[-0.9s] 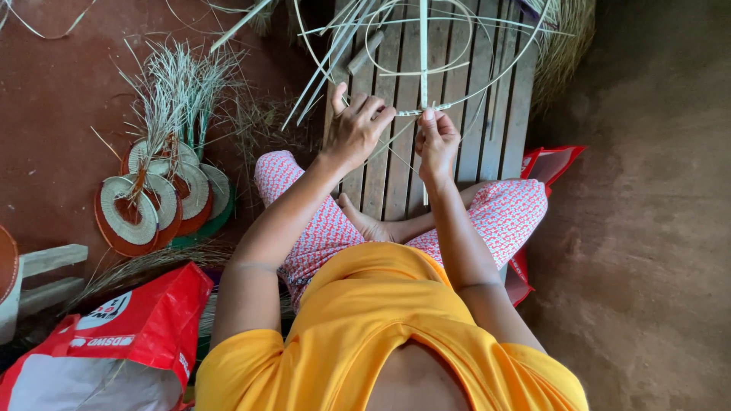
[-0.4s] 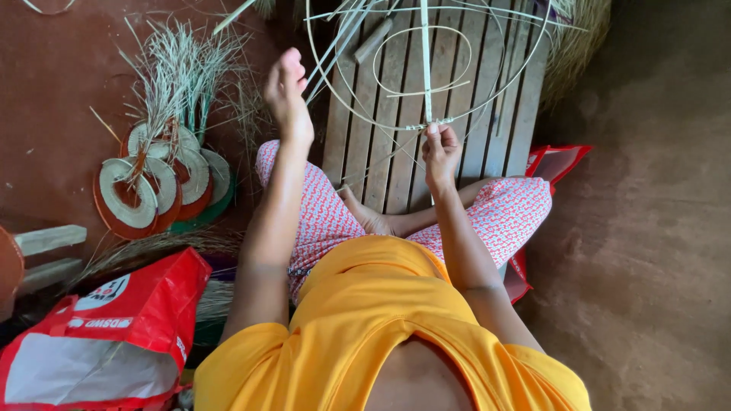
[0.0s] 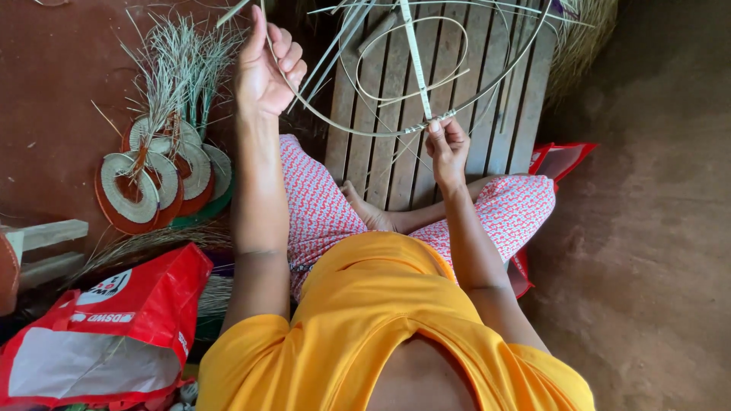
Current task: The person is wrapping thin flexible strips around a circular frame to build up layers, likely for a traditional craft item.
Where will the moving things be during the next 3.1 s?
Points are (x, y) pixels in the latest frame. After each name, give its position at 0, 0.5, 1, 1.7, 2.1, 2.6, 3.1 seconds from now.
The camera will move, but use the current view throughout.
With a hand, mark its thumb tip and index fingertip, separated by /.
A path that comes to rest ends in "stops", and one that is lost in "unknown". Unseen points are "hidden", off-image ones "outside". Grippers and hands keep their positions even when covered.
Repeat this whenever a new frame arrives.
circular bamboo hoop frame: (410, 40) (439, 30) (419, 31) (392, 33) (388, 29) (416, 37) (381, 61)
thin flexible binding strip: (396, 156) (392, 146) (414, 150) (394, 191) (418, 154) (423, 161) (401, 169)
left hand: (255, 11)/(276, 40) (306, 53)/(298, 42) (414, 107)/(424, 110) (404, 101)/(409, 109) (426, 93)/(421, 98) (431, 170)/(429, 175) (436, 137)/(432, 141)
right hand: (433, 122)/(434, 135) (444, 102)/(442, 117) (433, 104)/(427, 119) (419, 110)/(418, 125) (423, 124)/(425, 129) (436, 128)/(433, 136) (439, 157)/(443, 143)

